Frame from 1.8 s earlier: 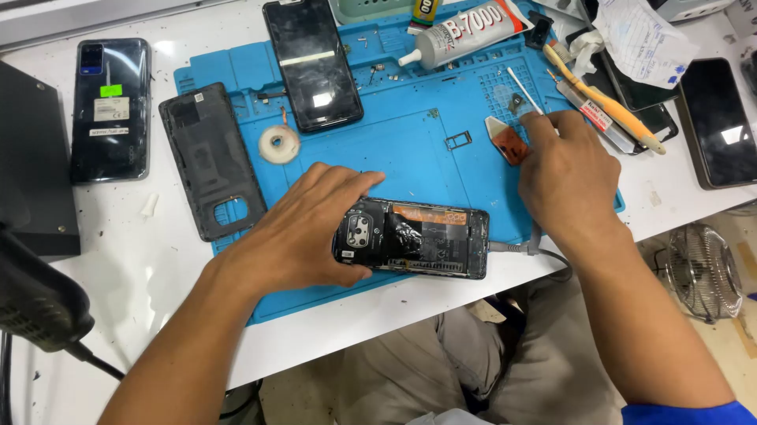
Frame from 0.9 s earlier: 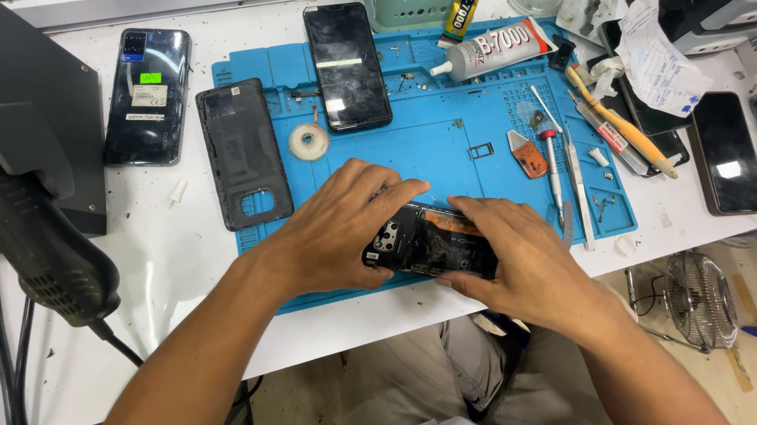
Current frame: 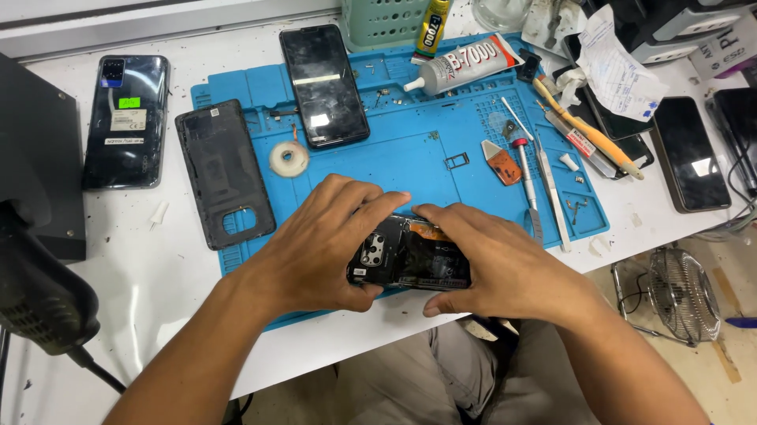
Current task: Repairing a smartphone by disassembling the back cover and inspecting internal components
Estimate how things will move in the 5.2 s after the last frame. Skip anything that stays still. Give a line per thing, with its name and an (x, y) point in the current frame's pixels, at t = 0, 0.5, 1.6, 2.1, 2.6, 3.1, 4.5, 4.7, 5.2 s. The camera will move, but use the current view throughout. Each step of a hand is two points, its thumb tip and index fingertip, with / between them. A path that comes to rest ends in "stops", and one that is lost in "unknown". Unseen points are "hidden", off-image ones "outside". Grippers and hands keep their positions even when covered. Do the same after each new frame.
smartphone with removable back: (412, 254) (413, 254) (417, 251) (498, 244) (553, 248) (554, 250) (562, 254) stops
left hand: (374, 291)/(404, 199) (377, 285)/(404, 202) (393, 285)/(402, 194) (401, 266)/(388, 168) (394, 255)/(380, 166) (392, 254)/(378, 169) (395, 259)/(382, 174) stops
right hand: (428, 314)/(417, 211) (425, 305)/(423, 210) (433, 294)/(432, 207) (558, 256)/(454, 228) (620, 258)/(499, 234) (619, 261)/(503, 236) (624, 265)/(510, 240) stops

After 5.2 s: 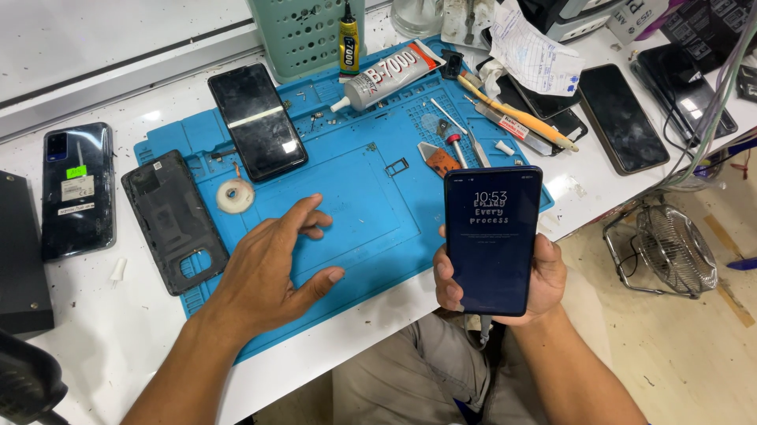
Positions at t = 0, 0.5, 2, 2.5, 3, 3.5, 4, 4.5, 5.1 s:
smartphone with removable back: (491, 241) (492, 239) (381, 246) (511, 227) (524, 239) (508, 241) (502, 238) (494, 238) (494, 245)
small black SIM tray: (396, 168) (396, 168) (396, 168) (396, 168) (403, 168) (459, 187) (456, 190) (449, 193) hidden
left hand: (340, 276)/(318, 198) (341, 274)/(320, 200) (292, 241)/(304, 203) (368, 209)/(369, 187) (395, 173)/(395, 174) (456, 180)/(443, 184) (453, 184)/(438, 195) (443, 190)/(435, 190) (460, 208)/(452, 174)
right hand: (545, 241)/(445, 232) (545, 236)/(447, 230) (383, 291)/(395, 208) (562, 218)/(461, 216) (544, 212)/(493, 240) (534, 215)/(475, 235) (528, 215)/(467, 231) (538, 220)/(451, 225) (534, 222)/(449, 235)

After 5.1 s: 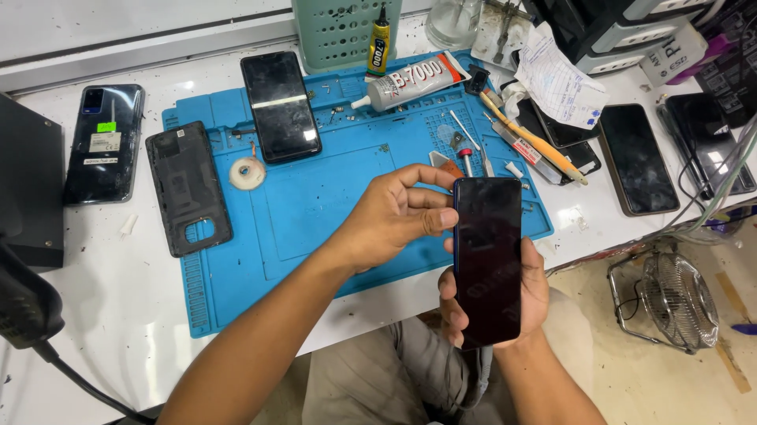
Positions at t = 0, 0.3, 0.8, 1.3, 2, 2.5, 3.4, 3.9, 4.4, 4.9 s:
smartphone with removable back: (488, 261) (482, 258) (351, 242) (349, 236) (345, 276) (345, 276) (339, 247) (339, 244) (345, 244) (347, 245)
blue phone back cover with black inner side: (189, 188) (189, 188) (200, 187) (197, 160) (341, 226) (364, 215) (351, 239) (350, 236) (356, 237) (358, 237)
left hand: (460, 220)/(459, 186) (429, 195)/(432, 174) (213, 151)/(170, 145) (244, 179)/(151, 129) (347, 219)/(371, 218) (261, 161)/(257, 129) (305, 228)/(282, 242) (305, 227)/(285, 239) (306, 251)/(288, 237) (304, 256)/(290, 234)
right hand: (531, 246)/(446, 244) (531, 259)/(438, 242) (339, 278)/(363, 206) (338, 273)/(360, 207) (381, 234)/(351, 242) (391, 267)/(371, 199) (376, 287)/(352, 233) (379, 281)/(354, 233) (392, 289)/(371, 238) (389, 275)/(378, 234)

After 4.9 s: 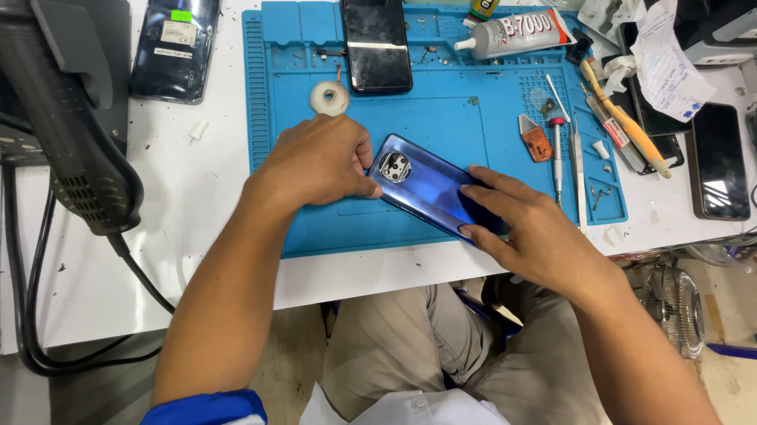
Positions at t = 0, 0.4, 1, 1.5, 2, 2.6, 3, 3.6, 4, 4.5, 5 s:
smartphone with removable back: (438, 192) (442, 196) (505, 186) (491, 226) (479, 231) (467, 237) (476, 240) (472, 231) (480, 228) (454, 251) (450, 255)
blue phone back cover with black inner side: (438, 189) (442, 194) (491, 186) (479, 224) (468, 229) (458, 236) (466, 238) (457, 230) (464, 227) (442, 250) (440, 255)
left hand: (378, 198)/(365, 173) (397, 200)/(375, 155) (482, 177)/(454, 120) (516, 232)/(479, 190) (502, 239)/(472, 188) (502, 251)/(466, 200) (500, 245)/(470, 204) (469, 230)/(445, 205) (459, 217)/(441, 194) (433, 211)/(397, 160) (434, 221)/(405, 163)
right hand: (469, 231)/(461, 188) (465, 231)/(475, 180) (530, 231)/(526, 206) (531, 295)/(522, 250) (529, 297)/(504, 253) (501, 295)/(502, 269) (515, 297)/(497, 266) (522, 305)/(499, 263) (508, 297)/(494, 276) (483, 301)/(477, 272) (476, 302)/(476, 270)

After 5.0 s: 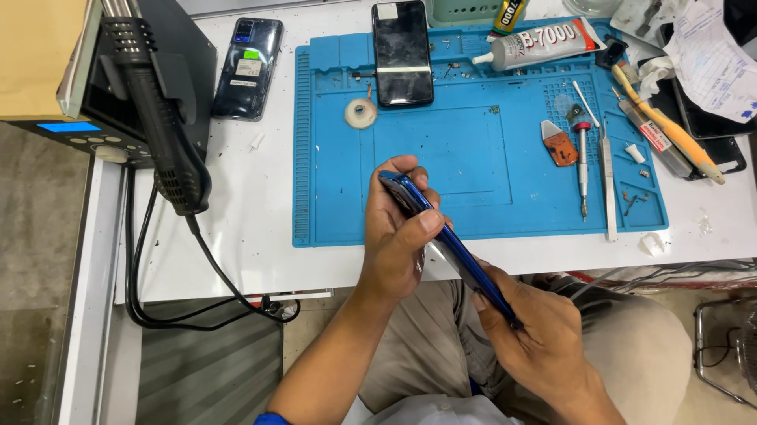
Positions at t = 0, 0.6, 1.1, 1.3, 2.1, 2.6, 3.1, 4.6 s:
smartphone with removable back: (448, 247) (448, 246) (448, 245) (441, 243) (480, 199) (451, 178) (406, 203) (441, 191)
blue phone back cover with black inner side: (445, 249) (445, 249) (445, 246) (439, 244) (480, 199) (451, 178) (405, 204) (441, 191)
left hand: (434, 215)/(415, 165) (433, 218)/(416, 167) (432, 214)/(415, 190) (423, 212)/(410, 188) (507, 246)/(492, 200) (489, 220)/(475, 193) (452, 242)/(432, 215) (486, 227)/(461, 199)
right hand: (482, 297)/(483, 267) (480, 301)/(486, 265) (479, 305)/(487, 268) (474, 303)/(473, 274) (537, 262)/(514, 234) (752, 251)/(731, 229) outside outside

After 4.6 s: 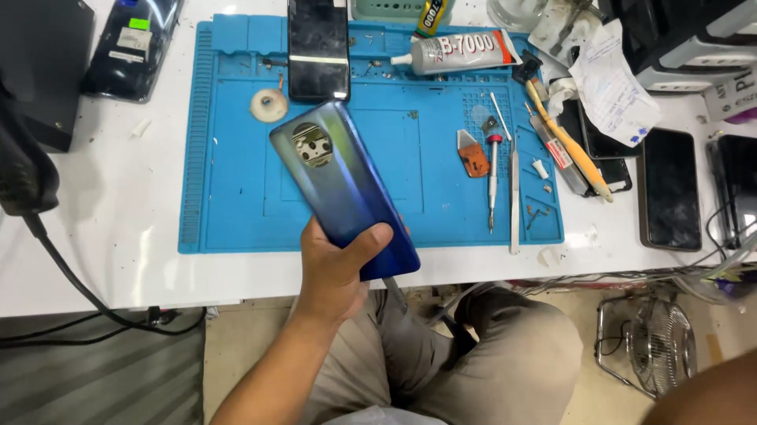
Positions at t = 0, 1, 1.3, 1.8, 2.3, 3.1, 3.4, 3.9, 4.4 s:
smartphone with removable back: (345, 191) (395, 212) (403, 220) (411, 229) (406, 229) (412, 235) (425, 242) (430, 238) (417, 244)
blue phone back cover with black inner side: (345, 191) (395, 212) (403, 220) (411, 229) (406, 229) (412, 235) (423, 242) (428, 238) (416, 244)
left hand: (388, 231)/(368, 200) (420, 245)/(408, 217) (433, 260)/(420, 230) (439, 272)/(429, 245) (431, 266)/(422, 244) (438, 264)/(422, 253) (453, 276)/(440, 254) (448, 266)/(442, 246) (436, 242)/(430, 222)
right hand: (736, 216)/(737, 203) (490, 275)/(485, 272) (480, 280)/(476, 275) (471, 281)/(469, 275) (453, 279)/(459, 266) (449, 306)/(455, 269) (457, 288)/(462, 283) (452, 311)/(465, 265) (471, 323)/(471, 276)

